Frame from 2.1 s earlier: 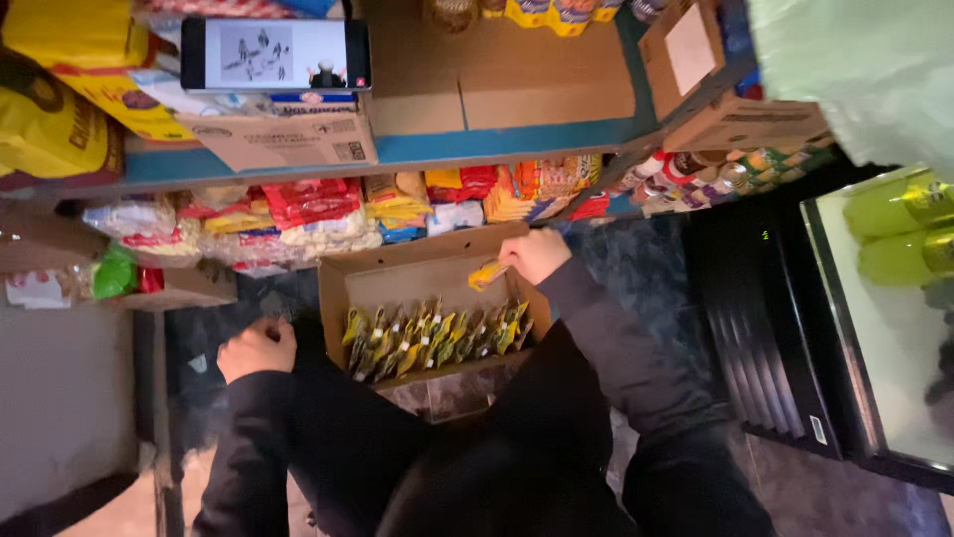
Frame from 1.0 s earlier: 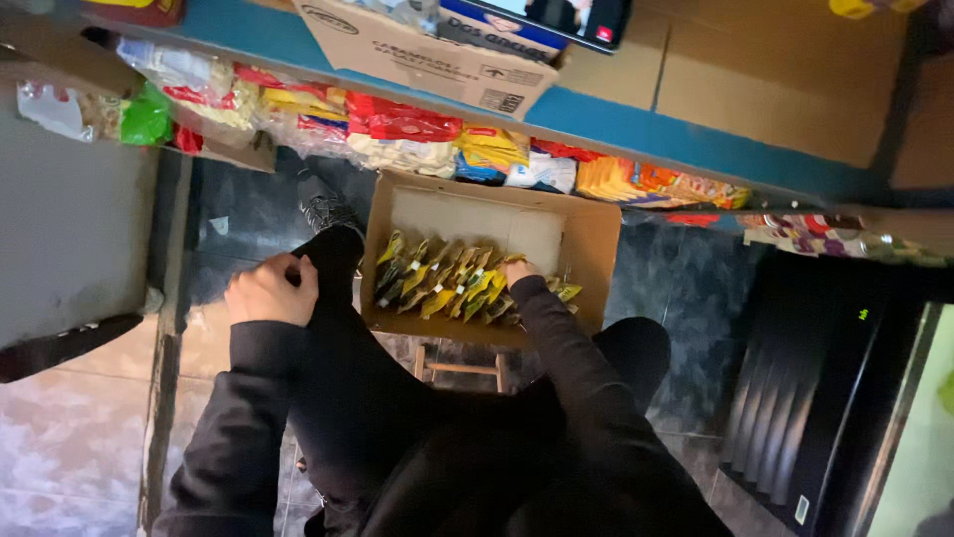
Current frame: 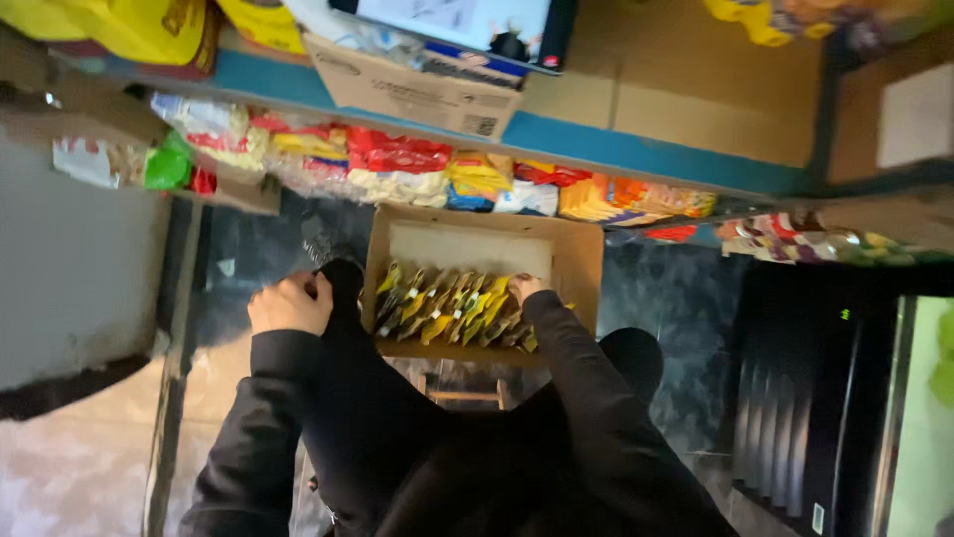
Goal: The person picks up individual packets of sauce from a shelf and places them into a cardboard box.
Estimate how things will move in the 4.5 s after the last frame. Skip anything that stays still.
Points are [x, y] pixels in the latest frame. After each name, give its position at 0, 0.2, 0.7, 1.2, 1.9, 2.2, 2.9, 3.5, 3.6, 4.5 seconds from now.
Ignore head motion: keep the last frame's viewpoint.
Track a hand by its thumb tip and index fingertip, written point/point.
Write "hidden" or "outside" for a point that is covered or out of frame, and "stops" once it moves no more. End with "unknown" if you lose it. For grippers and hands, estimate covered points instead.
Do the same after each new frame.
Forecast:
yellow sauce packet: outside outside outside outside [853, 16] [779, 164] [553, 281] [511, 297] stops
left hand: [320, 281]/[312, 290] [328, 274]/[316, 282] [342, 265]/[325, 285] [345, 245]/[340, 252] [340, 249]/[327, 262] [332, 256]/[311, 271] [323, 272]/[315, 274] [312, 281]/[304, 286] stops
right hand: [508, 287]/[511, 283] [525, 276]/[526, 267] [662, 181]/[670, 188] outside outside [806, 92]/[802, 99] [560, 274]/[564, 275] [518, 293]/[519, 296] [517, 297]/[520, 300] [521, 288]/[521, 281]

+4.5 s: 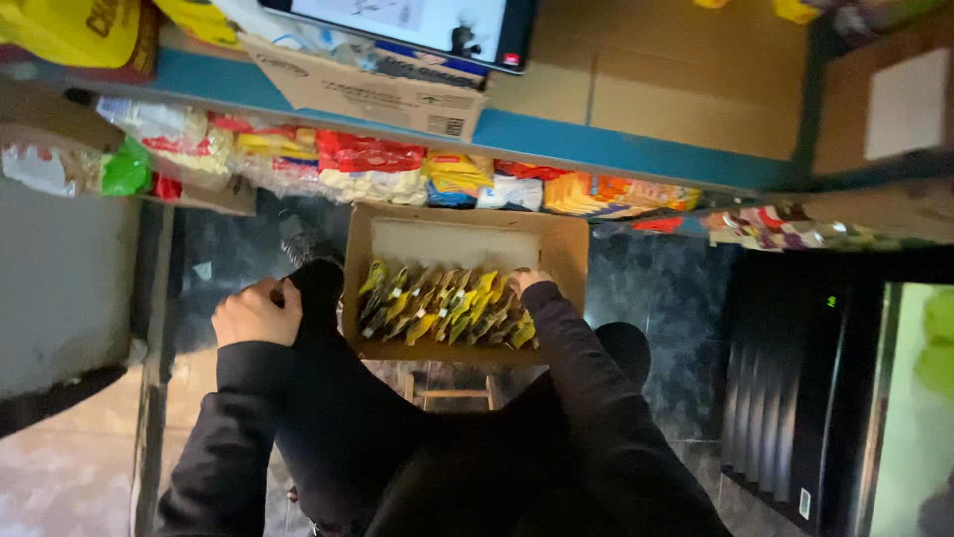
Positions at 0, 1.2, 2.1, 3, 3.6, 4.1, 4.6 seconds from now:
brown Dánica mustard pouch: outside outside [646, 38] [566, 270] [532, 291] [520, 300] [518, 301]
left hand: [288, 289]/[280, 302] [318, 261]/[312, 279] [305, 256]/[301, 269] [313, 270]/[302, 276] [301, 284]/[292, 291] [290, 295]/[280, 303] [283, 298]/[278, 308]
right hand: [511, 285]/[510, 278] outside outside [573, 261]/[575, 263] [541, 284]/[541, 278] [525, 293]/[527, 299] [525, 295]/[523, 299]

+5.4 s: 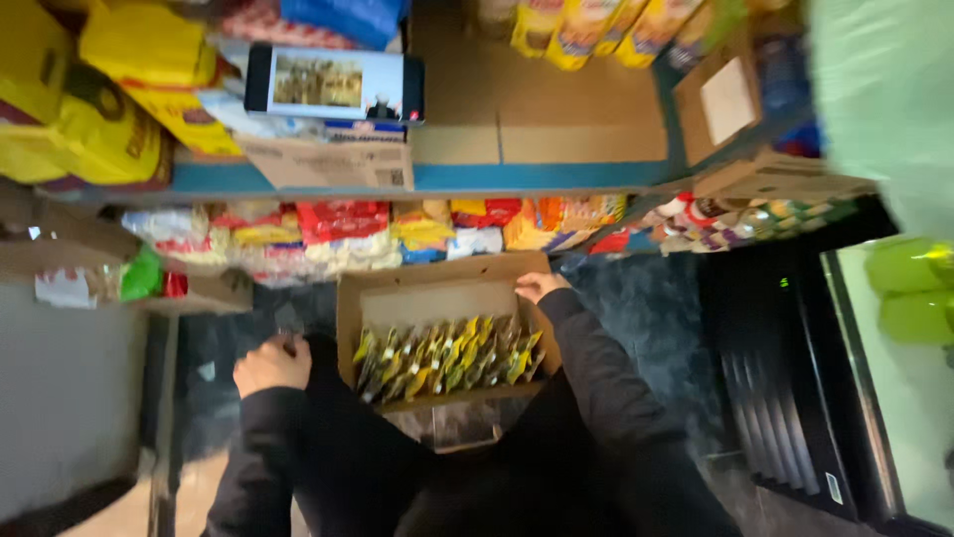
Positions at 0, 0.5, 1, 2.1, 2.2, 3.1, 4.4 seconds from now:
yellow sauce packet: [578, 30] [578, 30] [578, 30] [596, 207] [589, 248] [529, 319] [526, 333]
left hand: [297, 344]/[290, 352] [307, 330]/[304, 348] [309, 327]/[303, 343] [291, 327]/[279, 342] [292, 331]/[286, 337] [283, 346]/[278, 351] [281, 355]/[275, 368]
right hand: [513, 288]/[515, 279] [544, 182]/[553, 183] [588, 20]/outside [619, 163]/[621, 169] [606, 210]/[609, 215] [535, 323]/[537, 326] [530, 329]/[529, 326]

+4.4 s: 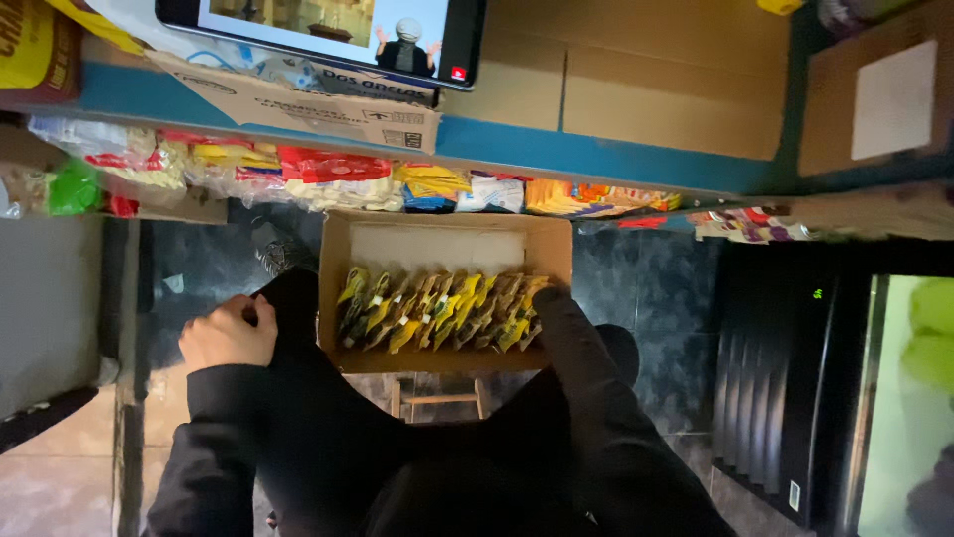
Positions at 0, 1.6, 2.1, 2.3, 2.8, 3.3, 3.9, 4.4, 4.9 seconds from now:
yellow Dánica spouted pouch: outside outside outside outside outside outside outside outside [688, 110]
left hand: [259, 304]/[252, 314] [288, 276]/[286, 282] [292, 277]/[289, 282] [293, 279]/[289, 284] [289, 280]/[285, 291] [288, 282]/[278, 293] [275, 275]/[266, 291] [279, 274]/[271, 295] [273, 277]/[265, 287]

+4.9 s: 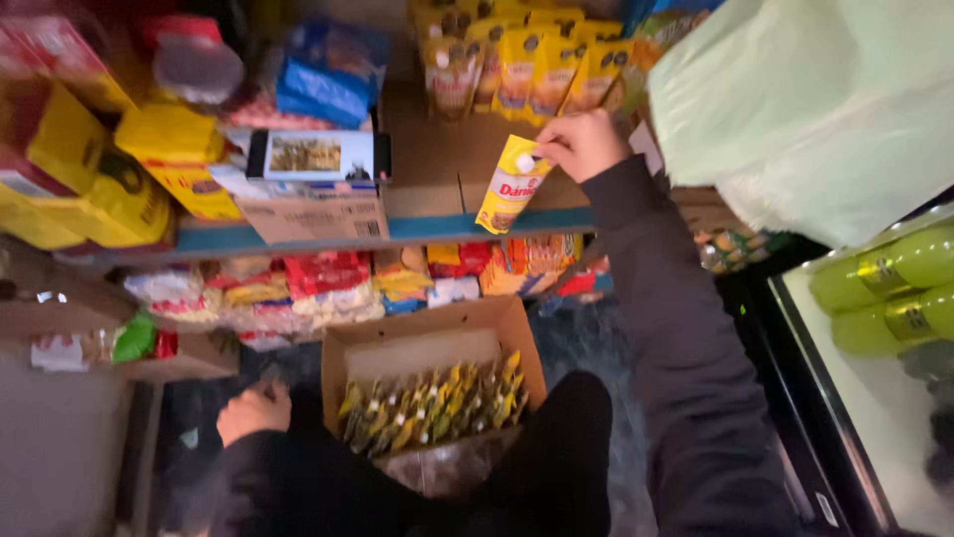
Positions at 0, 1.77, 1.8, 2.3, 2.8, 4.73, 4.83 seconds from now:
yellow Dánica spouted pouch: [511, 185] [501, 361] [500, 360] [499, 360] [501, 346] hidden hidden
yellow sauce packet: [595, 78] [595, 78] [595, 78] [595, 78] [595, 78] [572, 114] [564, 130]
left hand: [279, 385]/[272, 398] [270, 411]/[265, 428] [270, 412]/[265, 429] [274, 408]/[271, 426] [289, 394]/[283, 405] unknown
right hand: [536, 146]/[540, 148] [512, 370]/[515, 366] [511, 371]/[515, 366] [503, 351]/[514, 334] [507, 357]/[509, 351] [591, 88]/[590, 89] [592, 94]/[583, 97]

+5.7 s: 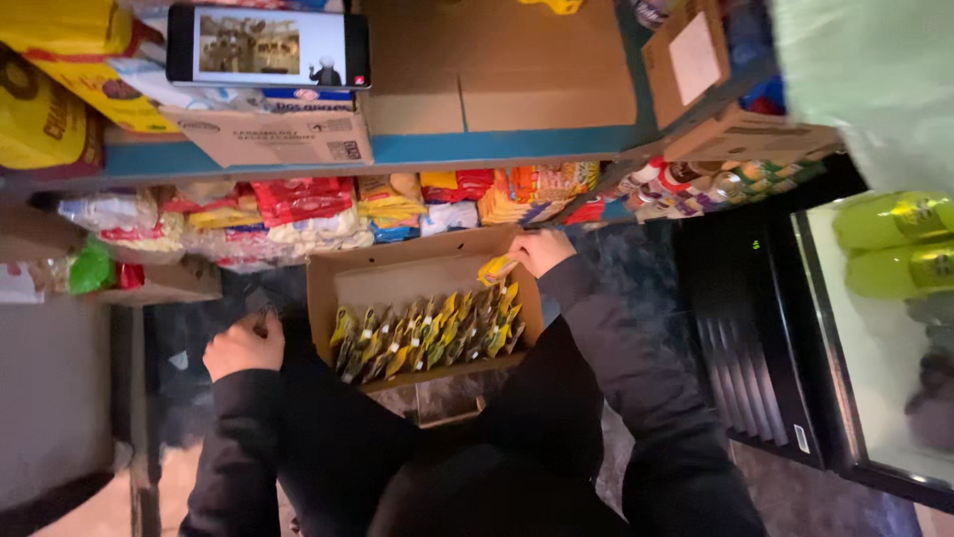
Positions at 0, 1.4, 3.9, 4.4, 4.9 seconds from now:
yellow sauce packet: [498, 267] [484, 292] hidden hidden hidden
yellow sauce packet: hidden hidden [566, 39] [505, 225] [481, 266]
left hand: [271, 324]/[265, 331] [256, 347]/[253, 363] [289, 294]/[284, 306] [271, 316]/[268, 326] [274, 324]/[270, 336]
right hand: [510, 255]/[516, 255] [488, 301]/[490, 304] outside [520, 189]/[523, 195] [491, 256]/[490, 259]

